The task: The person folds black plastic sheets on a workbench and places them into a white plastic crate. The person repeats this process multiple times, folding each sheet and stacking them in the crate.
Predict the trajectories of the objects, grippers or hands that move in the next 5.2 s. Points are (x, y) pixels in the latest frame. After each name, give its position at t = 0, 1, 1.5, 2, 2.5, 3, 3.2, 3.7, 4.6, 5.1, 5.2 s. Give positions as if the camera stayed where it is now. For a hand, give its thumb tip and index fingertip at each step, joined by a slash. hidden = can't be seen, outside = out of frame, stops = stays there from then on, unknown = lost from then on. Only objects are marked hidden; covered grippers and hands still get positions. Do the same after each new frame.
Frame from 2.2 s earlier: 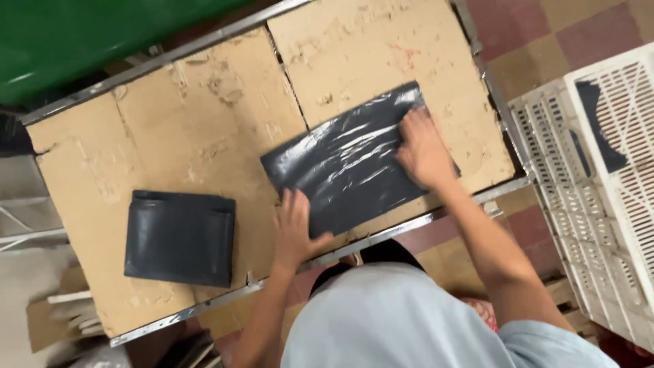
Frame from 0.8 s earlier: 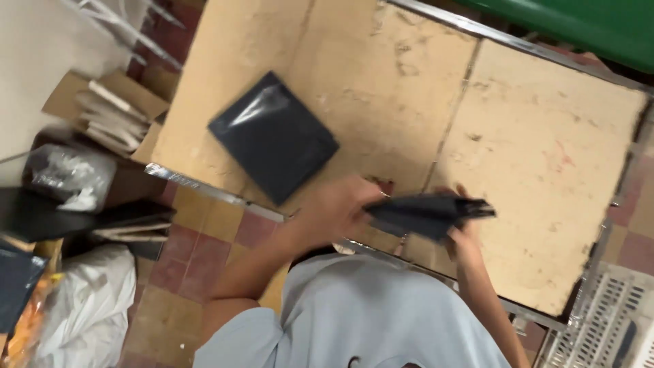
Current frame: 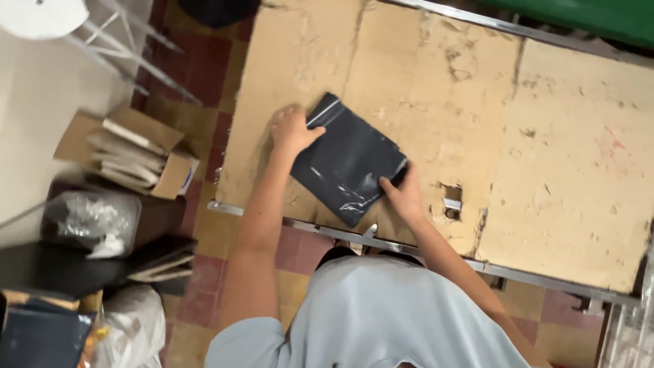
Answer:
black plastic sheet: (347, 158) outside outside outside outside outside outside outside outside hidden hidden
left hand: (323, 130)/(304, 116) outside outside outside outside outside outside (445, 203)/(446, 191) (359, 149)/(357, 151) stops
right hand: (382, 178)/(404, 160) outside outside outside outside outside outside (528, 200)/(558, 191) (508, 196)/(544, 190) stops

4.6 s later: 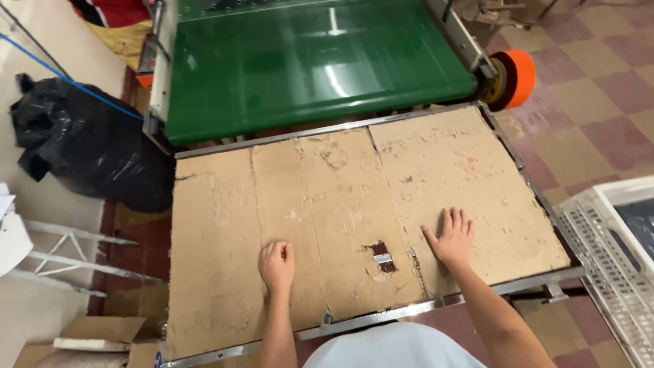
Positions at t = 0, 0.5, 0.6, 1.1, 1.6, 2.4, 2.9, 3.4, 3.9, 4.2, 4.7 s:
black plastic sheet: hidden hidden hidden hidden hidden (253, 31) (250, 85) (253, 157) (262, 231) (265, 228) (259, 246)
black plastic sheet: hidden hidden hidden hidden hidden hidden (404, 84) (453, 164) stops
left hand: (288, 246)/(286, 249) (287, 246)/(287, 249) (287, 246)/(286, 249) (288, 245)/(287, 248) (287, 244)/(286, 247) (277, 146)/(281, 154) (252, 128)/(262, 134) (264, 236)/(270, 257) (265, 249)/(262, 243) (259, 245)/(254, 239) (289, 337)/(288, 340)
right hand: (422, 227)/(444, 210) (422, 225)/(444, 209) (421, 226)/(444, 210) (422, 223)/(444, 209) (423, 223)/(443, 209) (401, 132)/(400, 139) (400, 100)/(395, 120) (424, 223)/(397, 230) (345, 297)/(353, 276) (350, 302)/(344, 282) (349, 275)/(340, 289)

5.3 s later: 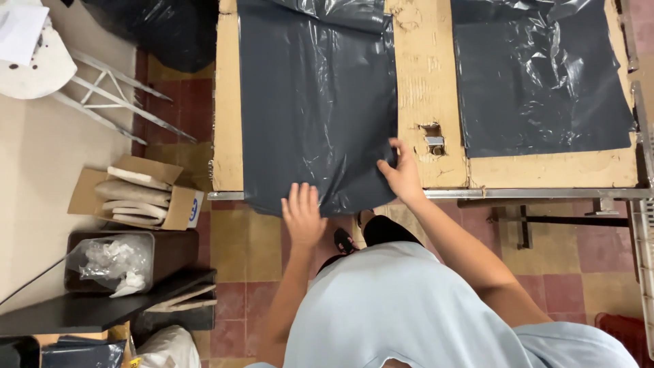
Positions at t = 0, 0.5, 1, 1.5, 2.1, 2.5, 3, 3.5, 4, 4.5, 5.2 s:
black plastic sheet: (319, 102) (368, 173) (331, 63) (331, 54) (335, 59) (335, 72) (334, 71) (339, 113) (337, 112) (338, 131) (320, 119)
black plastic sheet: (540, 72) (540, 72) (540, 72) (540, 72) (540, 72) (540, 72) (540, 72) (540, 72) (540, 72) (540, 72) (506, 57)
left hand: (323, 203)/(314, 188) (235, 292)/(254, 288) (211, 37)/(249, 44) (273, 141)/(270, 149) (299, 85)/(304, 61) (261, 45)/(258, 54) (316, 53)/(332, 61) (245, 93)/(255, 94) (322, 132)/(303, 100) (336, 151)/(337, 160) (373, 122)/(368, 92)
right hand: (381, 162)/(390, 141) (505, 237)/(480, 230) outside (406, 102)/(419, 95) (389, 73)/(383, 60) (375, 7)/outside (362, 6)/outside (395, 130)/(392, 122) (358, 100)/(368, 67) (344, 186)/(334, 180) (578, 102)/(597, 94)

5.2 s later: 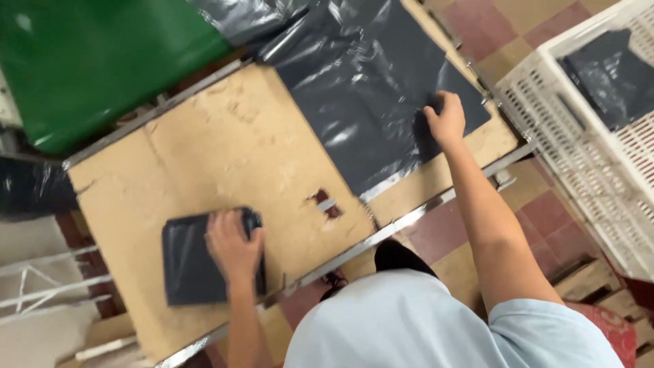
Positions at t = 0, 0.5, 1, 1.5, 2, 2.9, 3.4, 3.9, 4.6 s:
black plastic sheet: (358, 82) (361, 67) (360, 68) (380, 135) (338, 113) (365, 127) (362, 133) (358, 129) (379, 140)
left hand: (259, 232)/(236, 214) (388, 180)/(367, 144) (371, 168)/(369, 157) (357, 215)/(359, 198) (264, 107)/(253, 111) (273, 117)/(317, 101) (293, 151)/(271, 152) (346, 174)/(310, 157) (331, 126)/(342, 136)
right hand: (427, 107)/(438, 93) (421, 54)/(419, 46) (460, 54)/(460, 42) (497, 117)/(495, 119) (364, 47)/(374, 36) (395, 70)/(392, 63) (440, 105)/(422, 105) (393, 92)/(399, 62) (423, 154)/(416, 158)

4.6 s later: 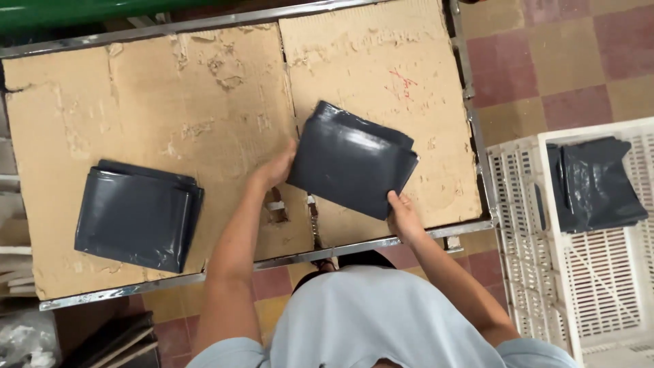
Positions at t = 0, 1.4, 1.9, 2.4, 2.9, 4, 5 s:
black plastic sheet: (353, 160) (142, 209) (135, 230) (461, 280) (635, 298) (629, 308) hidden
left hand: (305, 133)/(317, 143) (100, 201)/(74, 205) (123, 211)/(106, 198) (401, 223)/(398, 201) (565, 273)/(568, 257) (534, 270)/(542, 261) (131, 196)/(132, 196)
right hand: (389, 191)/(381, 191) (196, 211)/(197, 204) (155, 217)/(163, 161) (482, 292)/(485, 276) outside (591, 246)/(616, 237) (327, 181)/(356, 161)

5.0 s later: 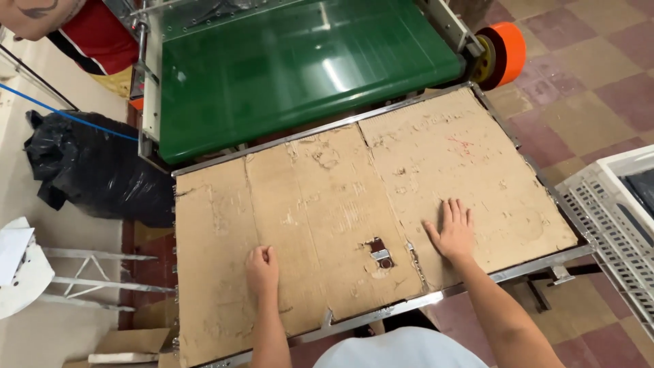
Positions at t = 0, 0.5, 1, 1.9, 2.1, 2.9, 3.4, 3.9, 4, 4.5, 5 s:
black plastic sheet: hidden hidden hidden (223, 30) (223, 30) (224, 192) (248, 273) (249, 286) (246, 288) (256, 288) (243, 305)
black plastic sheet: hidden hidden hidden (327, 1) (327, 1) (393, 154) (426, 200) stops
left hand: (268, 250)/(267, 252) (266, 250)/(266, 254) (265, 250)/(265, 254) (251, 147)/(263, 155) (246, 140)/(259, 147) (235, 245)/(239, 255) (269, 304)/(270, 292) (270, 310)/(271, 305) (281, 347)/(279, 344) (297, 339)/(288, 345) outside
right hand: (424, 221)/(444, 202) (424, 207)/(441, 195) (423, 206)/(438, 195) (403, 112)/(397, 127) (402, 102)/(396, 117) (466, 217)/(449, 222) (347, 305)/(350, 304) (350, 312)/(342, 299) (352, 305)/(343, 302) (347, 285)/(353, 289) (342, 311)/(347, 290)

